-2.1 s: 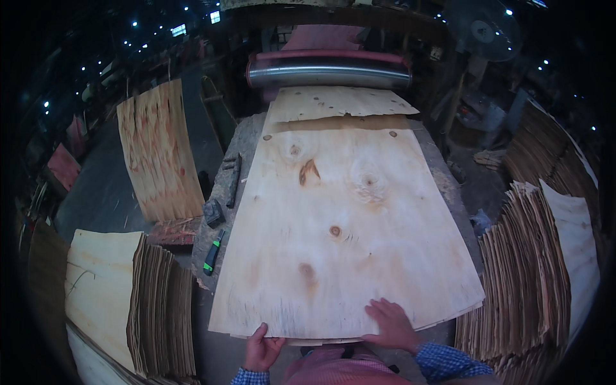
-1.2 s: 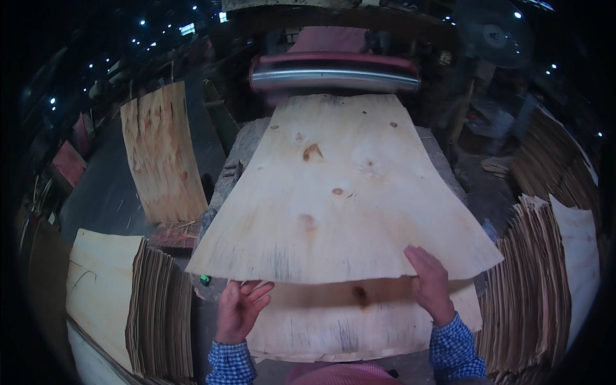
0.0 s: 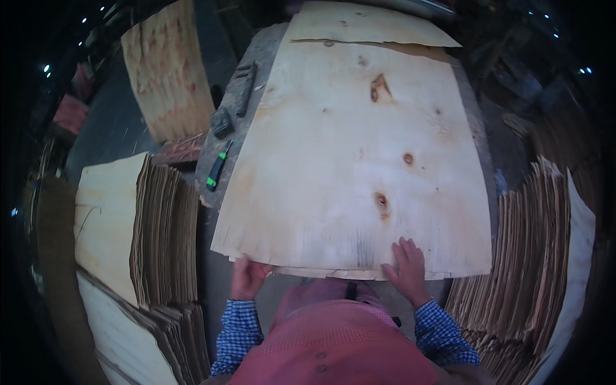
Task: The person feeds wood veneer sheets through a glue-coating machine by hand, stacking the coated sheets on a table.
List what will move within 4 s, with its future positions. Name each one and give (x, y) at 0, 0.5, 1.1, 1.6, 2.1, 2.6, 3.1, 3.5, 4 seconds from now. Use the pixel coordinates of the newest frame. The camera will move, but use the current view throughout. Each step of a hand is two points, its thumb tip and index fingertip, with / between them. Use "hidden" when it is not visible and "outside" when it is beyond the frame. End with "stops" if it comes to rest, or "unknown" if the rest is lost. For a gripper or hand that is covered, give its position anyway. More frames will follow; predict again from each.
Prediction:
knotty veneer sheet: (361, 149) (378, 112) (384, 61) (362, 58) (376, 36) (376, 36) hidden hidden hidden
notched veneer sheet: hidden hidden (360, 219) (334, 178) (349, 157) (356, 132) (375, 98) (375, 66) (377, 62)
veneer sheet with jagged edge: hidden hidden hidden hidden hidden hidden (343, 253) (343, 253) (359, 214)
left hand: (245, 250)/(254, 236) (267, 247)/(272, 227) (263, 238)/(276, 237) (261, 272)/(265, 270) (263, 259)/(271, 254) (261, 259)/(270, 246) (276, 271)/(287, 267) (278, 272)/(281, 280) (282, 266)/(287, 265)
right hand: (386, 267)/(396, 243) (418, 268)/(421, 240) (436, 169)/(433, 138) (399, 118)/(399, 107) (388, 236)/(392, 215) (411, 280)/(408, 255) (430, 229)/(425, 199) (423, 165)/(417, 140) (411, 167)/(406, 143)

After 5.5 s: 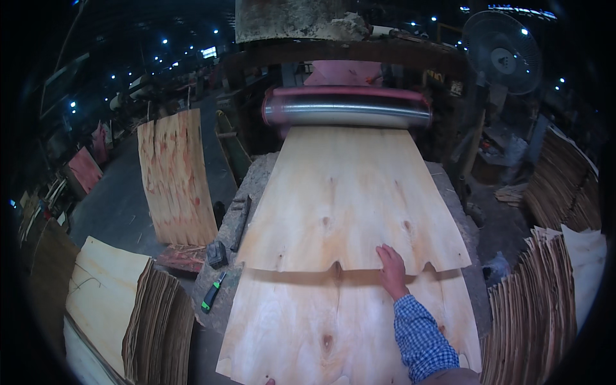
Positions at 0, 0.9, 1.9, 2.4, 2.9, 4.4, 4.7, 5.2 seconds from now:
notched veneer sheet: (351, 193) (354, 151) hidden hidden hidden hidden hidden hidden
veneer sheet with jagged edge: (342, 318) (344, 279) (354, 237) (354, 214) (391, 180) hidden hidden hidden
veneer sheet with small knots: hidden hidden (335, 366) (326, 325) (335, 304) (349, 221) (347, 215) (348, 176)
smooth pale veneer sheet: hidden hidden hidden hidden hidden (341, 356) (341, 356) (326, 303)
left hand: (271, 381)/(281, 380) (263, 377)/(276, 370) (252, 355)/(267, 356) outside outside (264, 377)/(273, 373) (249, 383)/(252, 380) (220, 368)/(224, 368)
right hand: (383, 267)/(379, 249) outside/(380, 379) (403, 329)/(399, 302) (402, 245)/(402, 234) (389, 347)/(390, 334) (385, 304)/(383, 283) (394, 255)/(393, 238) (385, 318)/(388, 303)

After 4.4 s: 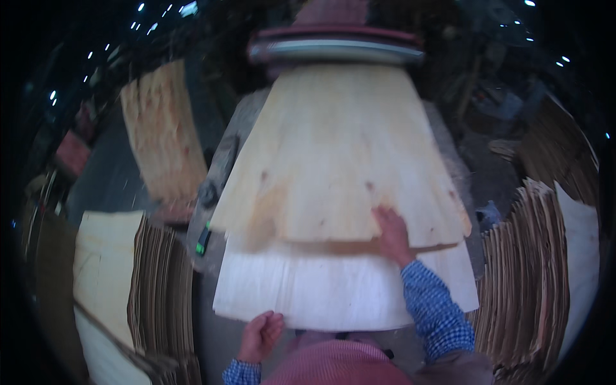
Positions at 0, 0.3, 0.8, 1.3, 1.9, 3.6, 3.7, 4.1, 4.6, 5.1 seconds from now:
veneer sheet with small knots: (339, 144) (337, 143) (337, 104) (337, 104) hidden hidden hidden hidden hidden hidden
smooth pale veneer sheet: (337, 289) (337, 289) (319, 231) (330, 200) (337, 186) (343, 173) (345, 173) (343, 172) (347, 170) (360, 175)
left hand: (262, 316)/(271, 312) (248, 325)/(251, 322) (218, 312)/(223, 312) (267, 303)/(275, 295) (264, 303)/(273, 297) (287, 297)/(295, 296) (287, 296)/(295, 296) (285, 293)/(294, 292) (282, 294)/(291, 294) (275, 296)/(285, 298)
right hand: (378, 234)/(376, 210) (386, 185)/(384, 168) (379, 250)/(381, 234) (358, 330)/(365, 303) (391, 322)/(388, 296) (381, 310)/(381, 286) (381, 310)/(381, 286) (379, 308)/(380, 285) (380, 312)/(382, 288) (376, 311)/(377, 288)

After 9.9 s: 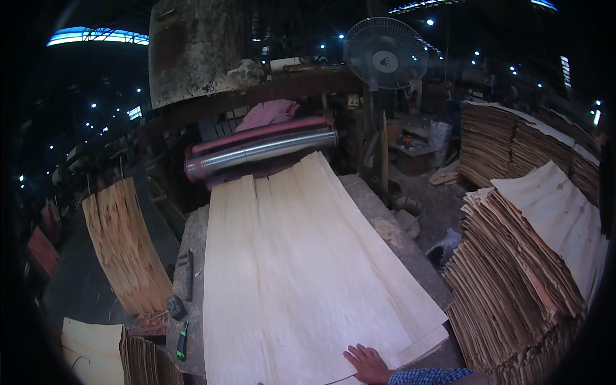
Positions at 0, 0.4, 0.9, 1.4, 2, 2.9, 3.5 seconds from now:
smooth pale veneer sheet: (295, 265) (295, 264) (296, 265) (296, 265) (295, 263) (283, 273) (283, 273)
left hand: (259, 384)/(269, 384) (259, 384)/outside (259, 384)/(270, 384) outside outside (295, 354)/(298, 347) outside

